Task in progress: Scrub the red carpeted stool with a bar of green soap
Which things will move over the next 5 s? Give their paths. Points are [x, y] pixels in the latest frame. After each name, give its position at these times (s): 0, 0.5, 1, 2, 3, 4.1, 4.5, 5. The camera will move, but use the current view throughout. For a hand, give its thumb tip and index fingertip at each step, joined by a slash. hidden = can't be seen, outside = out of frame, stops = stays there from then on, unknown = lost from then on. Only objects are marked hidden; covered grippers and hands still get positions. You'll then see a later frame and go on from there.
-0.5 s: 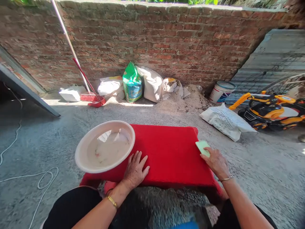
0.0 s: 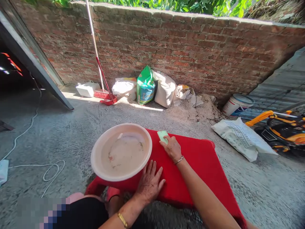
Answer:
light green scrub brush: [163, 137] [201, 140] [177, 133] [219, 148] [232, 160] [206, 158] [161, 151] [153, 157]
left hand: [163, 179]/[162, 168] [163, 177]/[162, 168] [163, 179]/[162, 168] [163, 177]/[162, 168] [162, 176]/[162, 167] [165, 184]/[167, 179] [166, 207]/[167, 204] [161, 207]/[165, 202]
right hand: [161, 142]/[164, 138] [199, 145]/[201, 142] [169, 136]/[172, 133] [213, 149]/[217, 149] [224, 160]/[229, 159] [204, 164]/[206, 160] [156, 158]/[162, 155] [154, 159]/[154, 157]

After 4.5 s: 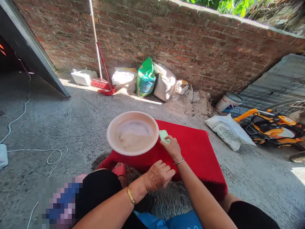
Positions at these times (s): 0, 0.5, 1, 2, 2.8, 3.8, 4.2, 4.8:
light green scrub brush: [164, 137] [157, 142] [215, 159] hidden [239, 178] [234, 170] [206, 170] [196, 176]
left hand: [171, 177]/[171, 175] [168, 175]/[171, 172] [176, 187]/[176, 185] [181, 206]/[182, 204] [180, 201]/[184, 201] [166, 159]/[168, 155] [160, 153]/[159, 148] [159, 152]/[157, 147]
right hand: [161, 142]/[165, 140] [159, 143]/[158, 142] [213, 158]/[210, 156] unknown

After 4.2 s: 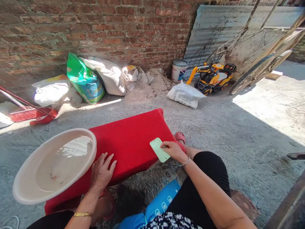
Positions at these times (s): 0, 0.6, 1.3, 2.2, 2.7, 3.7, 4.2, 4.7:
light green scrub brush: [160, 149] [147, 164] [191, 137] [175, 126] [152, 131] [160, 125] [165, 132] [155, 125]
right hand: [163, 150]/[161, 149] [155, 164]/[152, 167] [194, 139]/[189, 138] [179, 125]/[176, 125] [151, 132]/[153, 126] [159, 130]/[159, 125] [166, 137]/[165, 133] [150, 127]/[153, 123]

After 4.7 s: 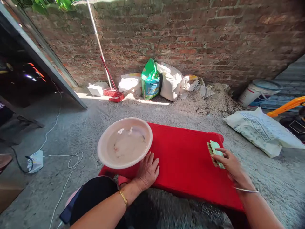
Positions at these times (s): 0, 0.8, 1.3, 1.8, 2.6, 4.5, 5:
light green scrub brush: [216, 153] [195, 127] [172, 122] [213, 131] [207, 137] hidden [158, 149]
left hand: [157, 166]/[158, 160] [158, 167]/[159, 160] [158, 166]/[159, 160] [158, 167]/[159, 160] [158, 167]/[159, 160] [160, 182]/[164, 178] [164, 204]/[161, 203]
right hand: [211, 153]/[213, 148] [194, 131]/[195, 129] [171, 125]/[173, 124] [210, 132]/[212, 132] [204, 143]/[206, 139] unknown

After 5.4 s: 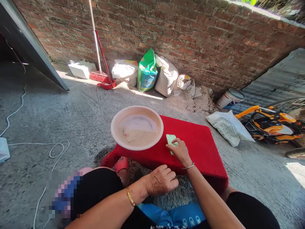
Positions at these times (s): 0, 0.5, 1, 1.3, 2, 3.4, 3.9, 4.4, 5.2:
light green scrub brush: [172, 143] [173, 149] [168, 155] [174, 151] [216, 159] [171, 154] [227, 169] [160, 161] [196, 146]
left hand: [174, 183]/[172, 183] [172, 185]/[170, 184] [175, 191]/[173, 189] [175, 191]/[172, 191] [166, 162]/[171, 158] [171, 192]/[172, 191] [170, 190]/[171, 189] [160, 189]/[162, 190] [165, 188]/[166, 188]
right hand: [168, 145]/[172, 144] [175, 147]/[176, 147] [169, 152]/[170, 152] [175, 148]/[176, 147] [217, 155]/[217, 155] [171, 152]/[170, 151] [228, 166]/[228, 166] [165, 163]/[160, 164] [198, 143]/[196, 143]

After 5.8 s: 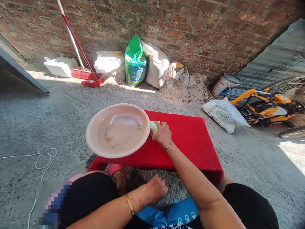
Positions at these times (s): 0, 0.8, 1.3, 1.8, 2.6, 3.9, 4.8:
light green scrub brush: [154, 128] [223, 139] [179, 134] [228, 149] [222, 146] hidden [200, 120]
left hand: [163, 192]/[162, 190] [170, 178]/[172, 177] [160, 149]/[162, 142] [154, 144]/[152, 136] [153, 143]/[151, 138] [156, 146]/[156, 140] [167, 155]/[166, 145]
right hand: [151, 128]/[155, 123] [214, 138]/[216, 134] [177, 140]/[177, 134] [226, 147]/[226, 146] [221, 146]/[219, 143] unknown

